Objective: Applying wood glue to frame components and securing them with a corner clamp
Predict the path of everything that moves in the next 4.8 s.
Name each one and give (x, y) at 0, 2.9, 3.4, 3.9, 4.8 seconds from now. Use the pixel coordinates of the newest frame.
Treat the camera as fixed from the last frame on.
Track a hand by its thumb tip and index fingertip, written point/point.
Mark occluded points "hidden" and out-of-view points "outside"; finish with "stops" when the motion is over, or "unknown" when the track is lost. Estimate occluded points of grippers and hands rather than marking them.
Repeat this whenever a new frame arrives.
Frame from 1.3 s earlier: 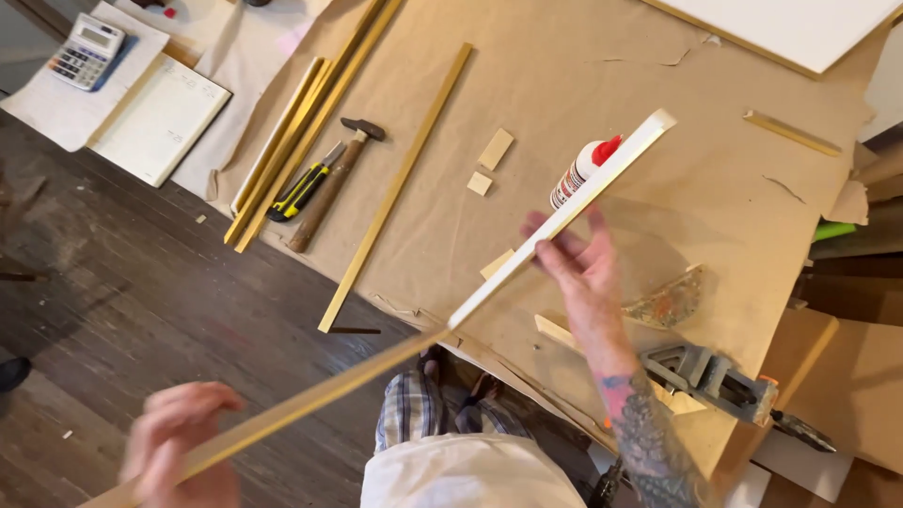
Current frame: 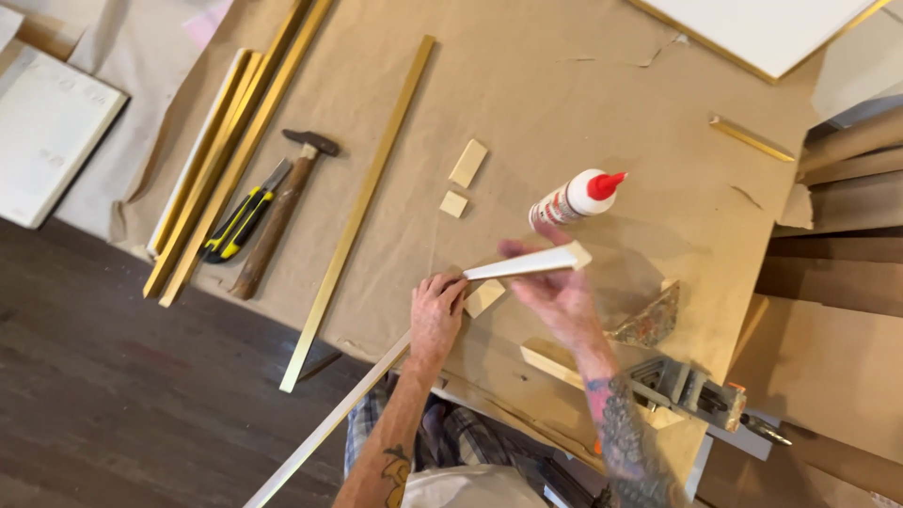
white glue bottle with red nozzle: (573, 202) hidden hidden (873, 68) (629, 198)

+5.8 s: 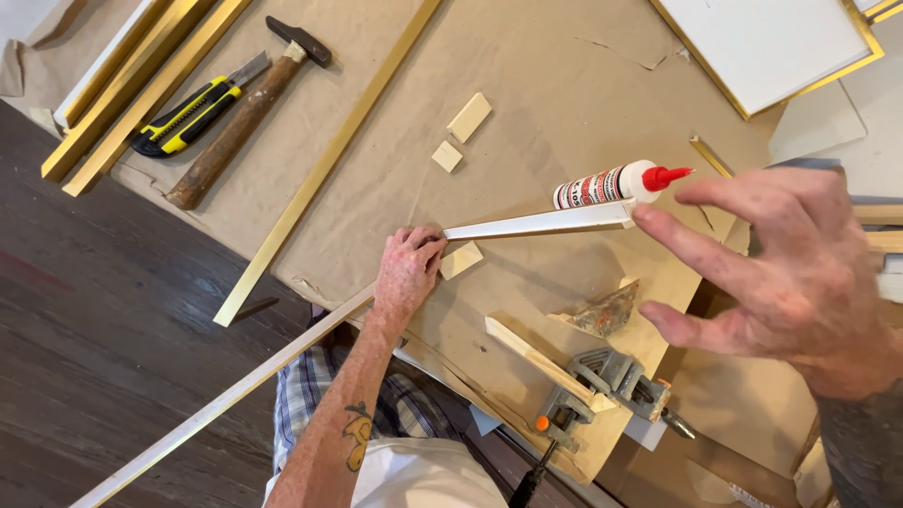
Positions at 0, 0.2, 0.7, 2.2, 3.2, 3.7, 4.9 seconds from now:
L-shaped gold and white frame half: (343, 312) (344, 311) (342, 311) (342, 311) (346, 310) (380, 294) (717, 164)
left hand: (439, 249)/(444, 242) (438, 249)/(444, 242) (438, 248)/(444, 243) (439, 249)/(444, 242) (442, 253)/(447, 243) (319, 358)/(303, 327) (647, 126)/(672, 126)
right hand: (635, 305)/(641, 211) (634, 311)/(635, 212) (655, 324)/(648, 216) (639, 343)/(629, 226) (517, 258)/(588, 151) (523, 241)/(582, 152) (732, 369)/(776, 345)

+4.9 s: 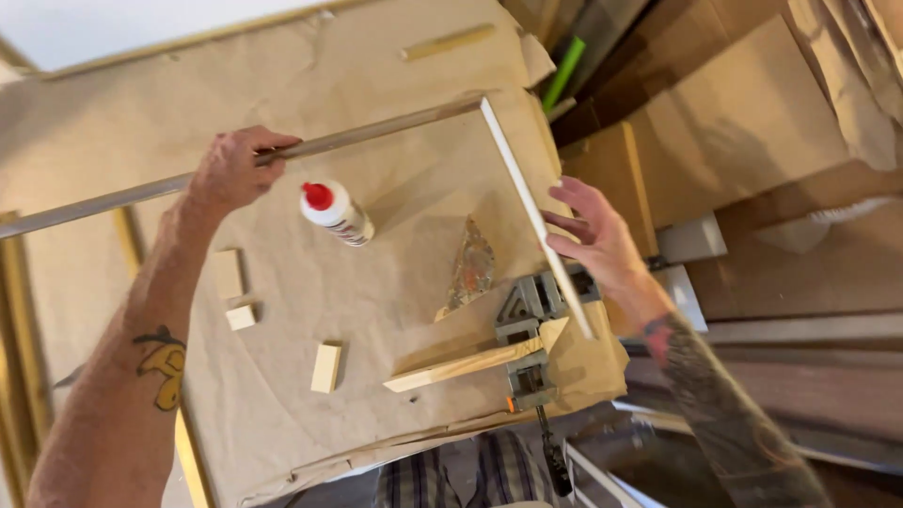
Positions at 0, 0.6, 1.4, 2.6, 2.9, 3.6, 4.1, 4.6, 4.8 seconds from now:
L-shaped gold and white frame half: (332, 141) (371, 165) (366, 178) (371, 183) (375, 172) (357, 175) (364, 172) stops
L-shaped gold and white frame half: (183, 444) (183, 444) (183, 444) (183, 444) (183, 444) (183, 444) (145, 333) (94, 367) (68, 445)
white glue bottle with red nozzle: (337, 214) (337, 214) (337, 214) (337, 214) (337, 214) (337, 214) (337, 214) (338, 223) (340, 235)
short gold molding offcut: (447, 42) (447, 42) (435, 59) (483, 165) stops
left hand: (284, 164)/(299, 139) (330, 181)/(338, 166) (327, 186)/(338, 179) (337, 195)/(345, 180) (336, 190)/(343, 177) (314, 183)/(318, 162) (166, 340)/(121, 334) (139, 385)/(87, 357) (105, 455)/(54, 424)
right hand: (546, 244)/(565, 178) (523, 246)/(542, 200) (476, 60)/(449, 15) (543, 193)/(558, 144) (513, 224)/(542, 173) (519, 233)/(535, 195) (410, 262)/(371, 288) (364, 210)/(313, 242) (361, 217)/(323, 247)

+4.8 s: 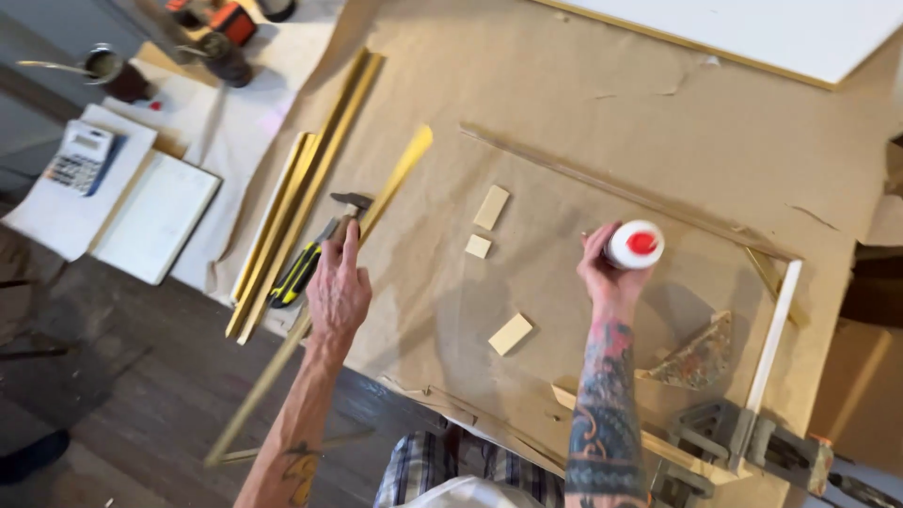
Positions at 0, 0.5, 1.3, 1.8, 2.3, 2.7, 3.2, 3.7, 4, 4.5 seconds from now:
L-shaped gold and white frame half: (353, 247) (254, 396) outside outside outside stops
white glue bottle with red nozzle: (631, 247) (626, 312) (592, 306) (608, 306) (633, 300) (634, 301) (644, 295) (655, 290) (658, 284) (655, 273)
left hand: (357, 270)/(355, 225) (277, 396)/(253, 421) outside outside outside stops
right hand: (661, 246)/(587, 240) (655, 288)/(618, 259) (604, 305)/(580, 221) (626, 319)/(585, 220) (679, 312)/(588, 218) (685, 311)/(585, 224) (697, 305)/(589, 222) (709, 310)/(598, 215) (713, 306)/(604, 214) (702, 307)/(599, 199)

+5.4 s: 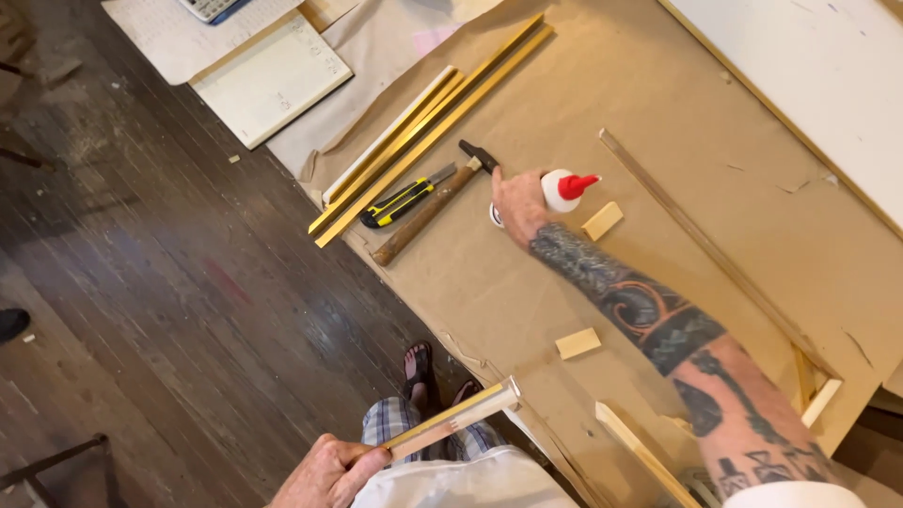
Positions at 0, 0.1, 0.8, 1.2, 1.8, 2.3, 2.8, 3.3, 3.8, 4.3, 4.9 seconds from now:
L-shaped gold and white frame half: (392, 450) (387, 450) (408, 457) (432, 474) (440, 486) (441, 488) (438, 488) (435, 490) (433, 490) (434, 488) (439, 484)
white glue bottle with red nozzle: (543, 196) (535, 196) (523, 201) stops
left hand: (394, 453)/(364, 487) (390, 449)/(359, 484) (410, 457)/(371, 492) (432, 476)/(384, 505) (441, 487)/outside stops
right hand: (521, 206)/(498, 170) (511, 206)/(493, 174) (627, 431)/(588, 411) (671, 464)/(624, 468) (666, 463)/(633, 459) (655, 463)/(615, 465) (660, 467)/(625, 465) (669, 469)/(625, 469) (685, 497)/(638, 498) outside/(637, 501) outside/(639, 496)

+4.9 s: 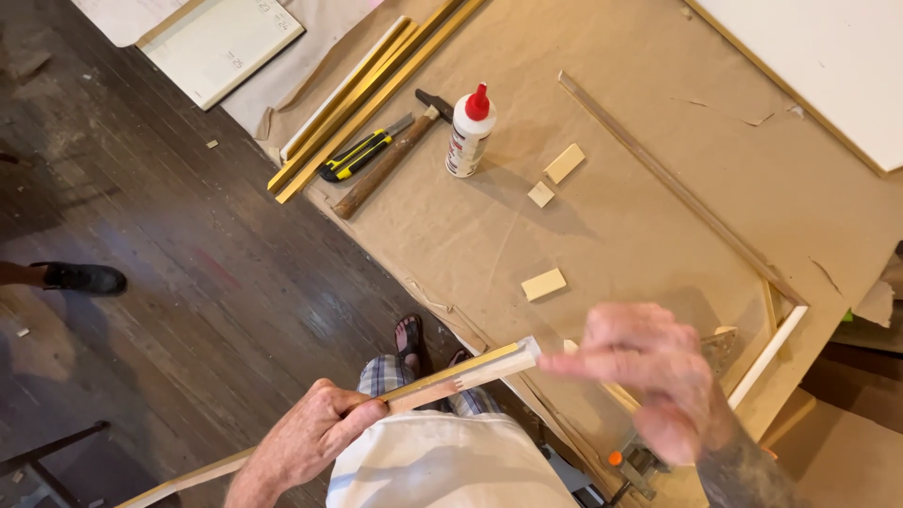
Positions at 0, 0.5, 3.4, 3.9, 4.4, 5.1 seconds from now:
L-shaped gold and white frame half: (388, 402) (390, 401) (367, 300) (372, 295) stops
white glue bottle with red nozzle: (470, 134) (470, 134) outside (824, 97) (810, 84) (819, 103)
left hand: (387, 401)/(340, 431) (388, 398)/(344, 430) (194, 373)/(229, 358) (191, 368)/(234, 360) (186, 358)/(228, 349) (181, 354)/(223, 343)
right hand: (621, 389)/(546, 366) (616, 387)/(543, 347) outside outside outside/(827, 0) outside/(820, 28)

